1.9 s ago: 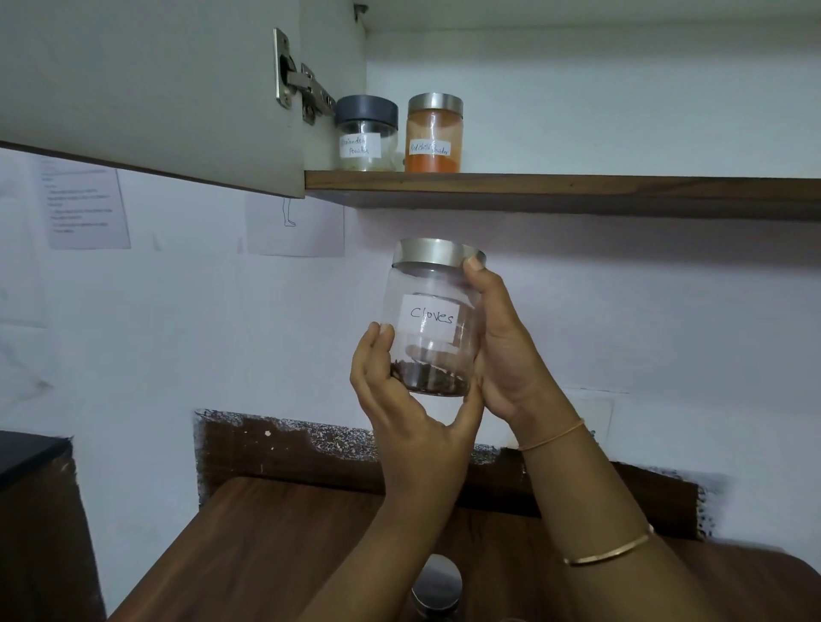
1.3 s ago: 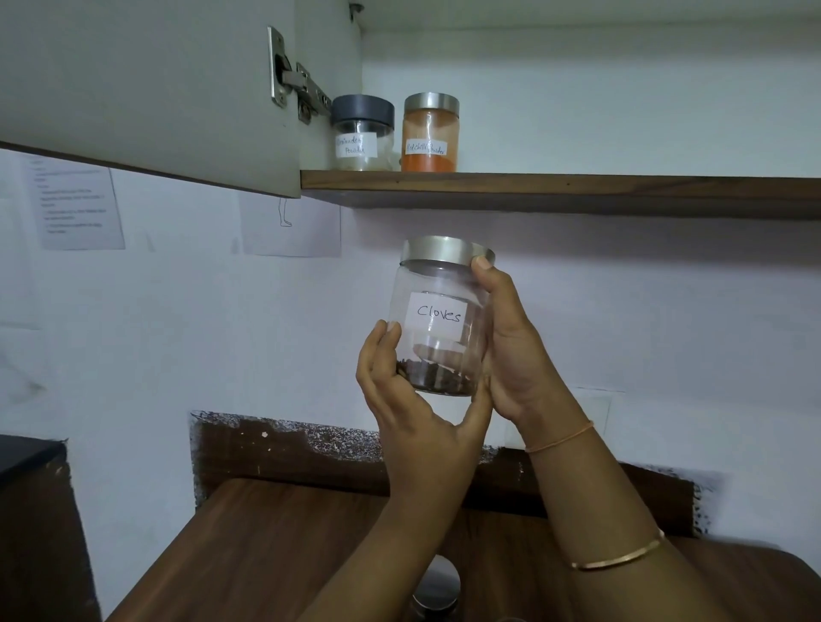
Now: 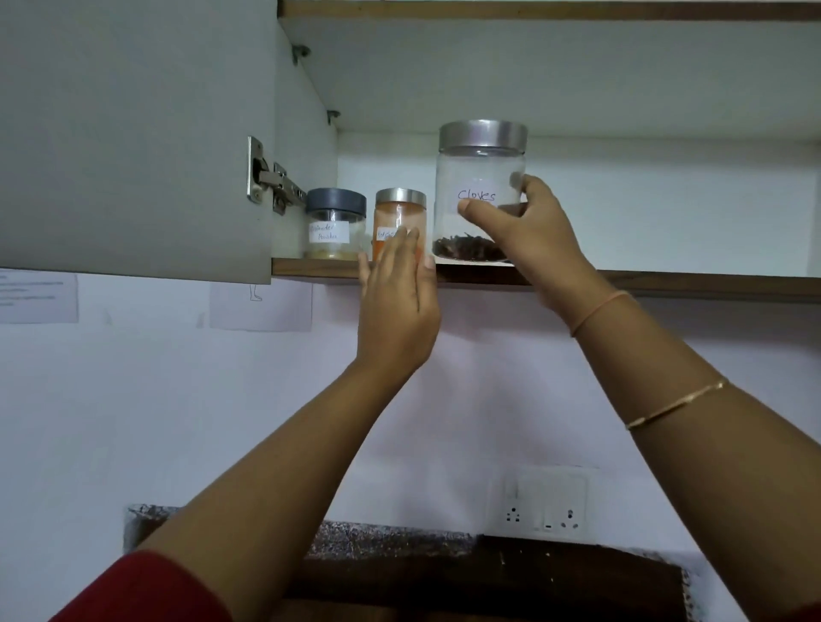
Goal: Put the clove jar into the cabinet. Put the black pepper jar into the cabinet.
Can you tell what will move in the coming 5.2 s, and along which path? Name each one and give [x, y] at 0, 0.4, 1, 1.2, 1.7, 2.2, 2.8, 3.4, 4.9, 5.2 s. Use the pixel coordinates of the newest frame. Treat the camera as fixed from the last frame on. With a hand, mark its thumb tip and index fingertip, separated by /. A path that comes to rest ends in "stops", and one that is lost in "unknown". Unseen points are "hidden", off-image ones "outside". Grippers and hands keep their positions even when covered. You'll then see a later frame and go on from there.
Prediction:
clove jar with silver lid: [478, 192] [478, 211] [465, 228] stops
black pepper jar with silver lid: outside outside outside outside outside outside outside outside [379, 612] [393, 570]
left hand: [425, 253]/[417, 225] [421, 264]/[407, 269] [413, 265]/[406, 268] [413, 264]/[408, 268] [413, 267]/[409, 271] [417, 303]/[413, 266] [375, 570]/[370, 528] outside [380, 507]/[424, 528] [420, 469]/[432, 466]
right hand: [462, 198]/[499, 174] [463, 212]/[496, 203] [451, 237]/[469, 227] [447, 240]/[468, 229] [449, 262]/[461, 252] [430, 276]/[428, 278] [419, 549]/[414, 521] outside [413, 455]/[422, 414] [456, 397]/[449, 398]

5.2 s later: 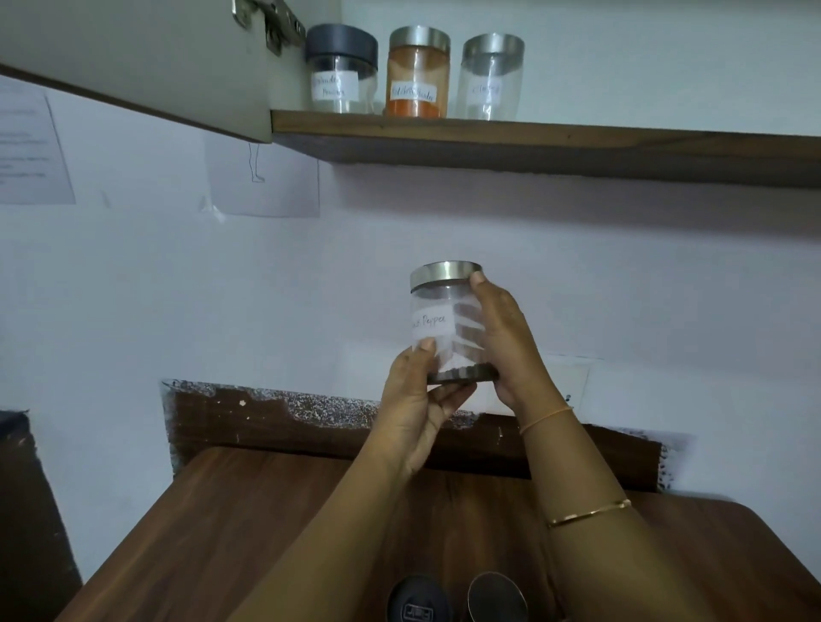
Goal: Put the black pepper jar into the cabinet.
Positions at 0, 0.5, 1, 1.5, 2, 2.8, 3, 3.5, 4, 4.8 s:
black pepper jar with silver lid: [452, 322] [486, 286] [505, 285] [501, 290] [494, 264] outside [616, 10] [582, 68] [562, 86] [564, 78]
left hand: [435, 341]/[446, 342] [505, 312]/[446, 288] [534, 320]/[471, 290] [506, 319]/[459, 295] [511, 291]/[442, 265] [510, 137]/[510, 100] [510, 130]/[504, 125] [503, 124]/[494, 130] [504, 125]/[492, 135] [505, 137]/[499, 139]
right hand: [475, 274]/[466, 279] [529, 254]/[463, 258] [550, 254]/[479, 248] [556, 252]/[496, 250] [492, 267]/[489, 245] outside [581, 5]/[622, 3] [551, 74]/[574, 71] [532, 99]/[560, 92] [585, 115]/[593, 112]

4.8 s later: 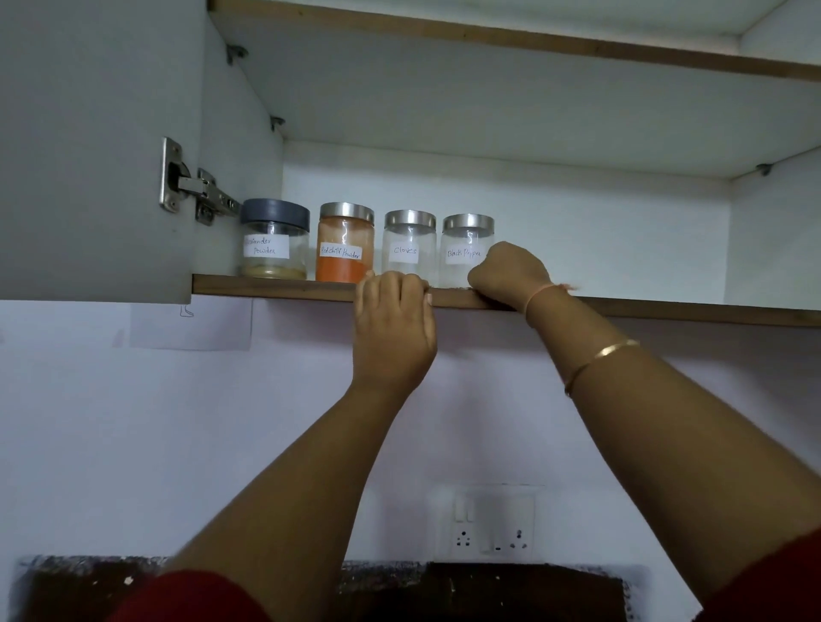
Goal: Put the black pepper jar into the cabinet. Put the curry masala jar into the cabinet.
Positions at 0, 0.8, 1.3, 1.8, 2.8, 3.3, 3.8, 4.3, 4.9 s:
masala jar with dark grey lid: hidden outside outside outside outside [368, 581] [363, 552] [349, 541] [340, 517]
left hand: [419, 297]/[414, 297] [392, 526]/[386, 484] outside outside [324, 563]/[382, 574] [401, 544]/[359, 516] [430, 536]/[336, 500] [430, 528]/[328, 489] [422, 526]/[352, 469]
right hand: [487, 276]/[491, 277] [405, 502]/[416, 450] outside outside [386, 507]/[400, 459] [398, 458]/[423, 434] [420, 441]/[404, 417] [424, 434]/[395, 429] [409, 423]/[419, 398]

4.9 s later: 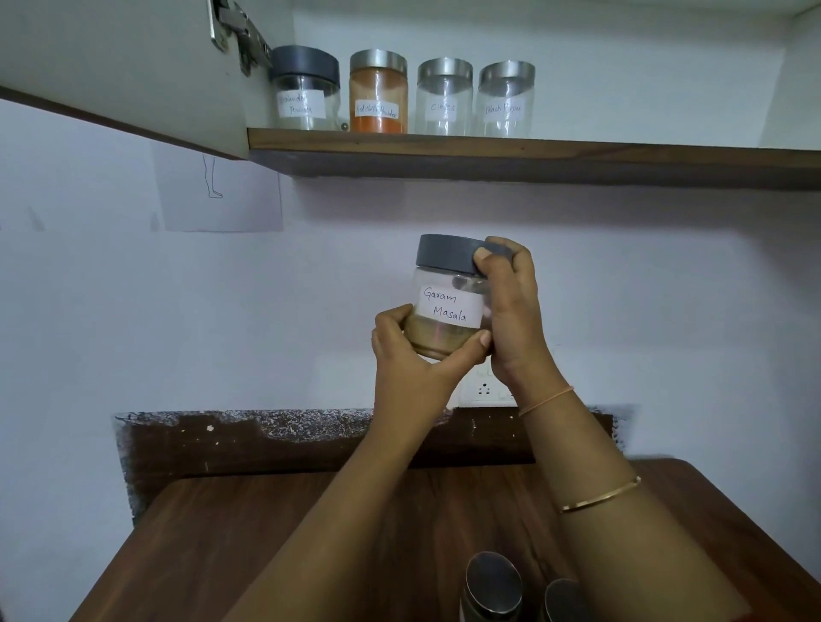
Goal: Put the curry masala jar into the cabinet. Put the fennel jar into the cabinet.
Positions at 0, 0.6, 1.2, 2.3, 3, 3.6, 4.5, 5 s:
masala jar with dark grey lid: [455, 298] [490, 234] [597, 97] [563, 110] stops
left hand: [490, 337]/[422, 305] [521, 274]/[457, 244] [614, 162]/[540, 103] [546, 146]/[536, 148] [544, 148]/[536, 150] [559, 170]/[554, 130] [451, 576]/[432, 538] [422, 584]/[407, 565]
right hand: [478, 257]/[479, 241] [478, 227]/[554, 180] [572, 106]/[615, 75] [546, 127]/[594, 96] [559, 158]/[563, 157] [582, 152]/[571, 149] [469, 558]/[477, 513] [471, 602]/[482, 553]

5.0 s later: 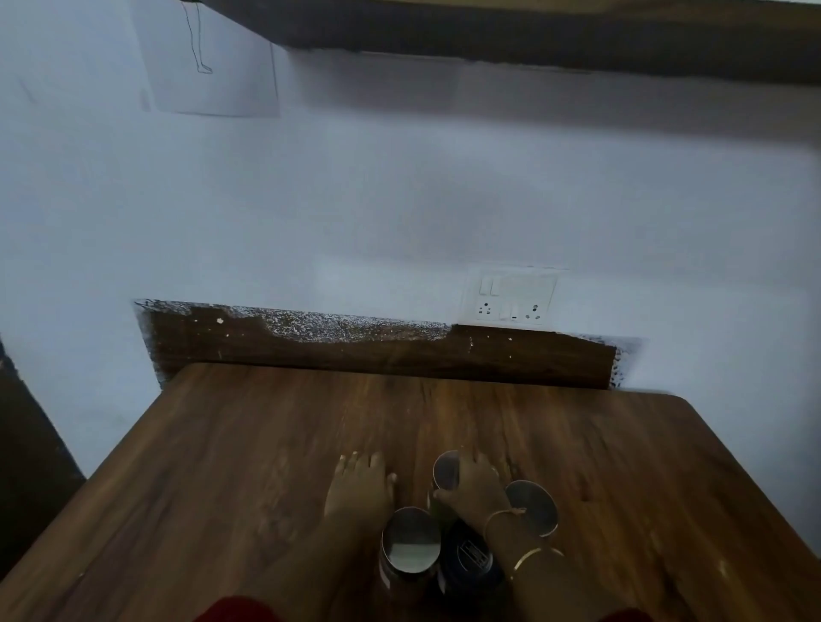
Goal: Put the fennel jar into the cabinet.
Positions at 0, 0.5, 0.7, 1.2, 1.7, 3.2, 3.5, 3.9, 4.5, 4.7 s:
fennel jar with silver lid: [448, 485] [418, 393] [417, 352] [441, 258] [442, 214] [675, 72] outside outside outside outside
left hand: [391, 468]/[382, 452] [372, 384]/[406, 401] [373, 346]/[426, 362] [394, 277]/[428, 274] [402, 252]/[416, 245] [626, 129]/[595, 114] [762, 9]/outside [675, 35]/outside [667, 16]/[648, 3] [667, 13]/[646, 1]
right hand: [435, 488]/[454, 451] [427, 371]/[430, 340] [431, 326]/[430, 298] [475, 208]/[472, 199] [505, 154]/[453, 154] [632, 78]/[721, 7] outside outside outside outside

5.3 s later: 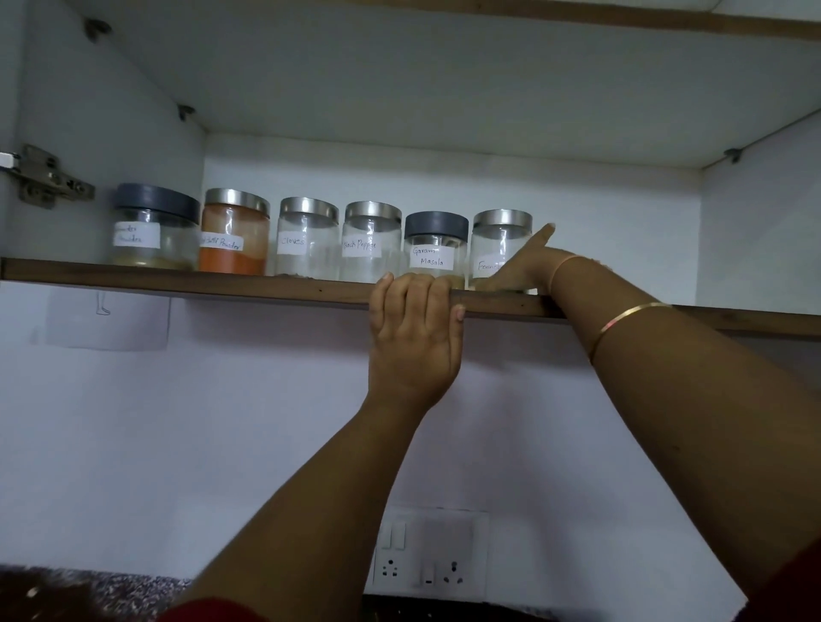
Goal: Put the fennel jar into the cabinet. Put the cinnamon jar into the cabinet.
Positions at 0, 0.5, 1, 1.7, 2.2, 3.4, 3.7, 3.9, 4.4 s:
cinnamon jar with silver lid: hidden hidden hidden hidden hidden outside outside outside [120, 598]
left hand: [449, 302]/[437, 287] [447, 329]/[435, 277] outside/[316, 566] outside outside outside outside outside outside/[115, 615]
right hand: [468, 283]/[543, 229] [501, 271]/[504, 296] [370, 594]/[394, 529] outside outside [39, 452]/[104, 398] outside/[9, 402] outside/[11, 412] [249, 421]/[289, 399]

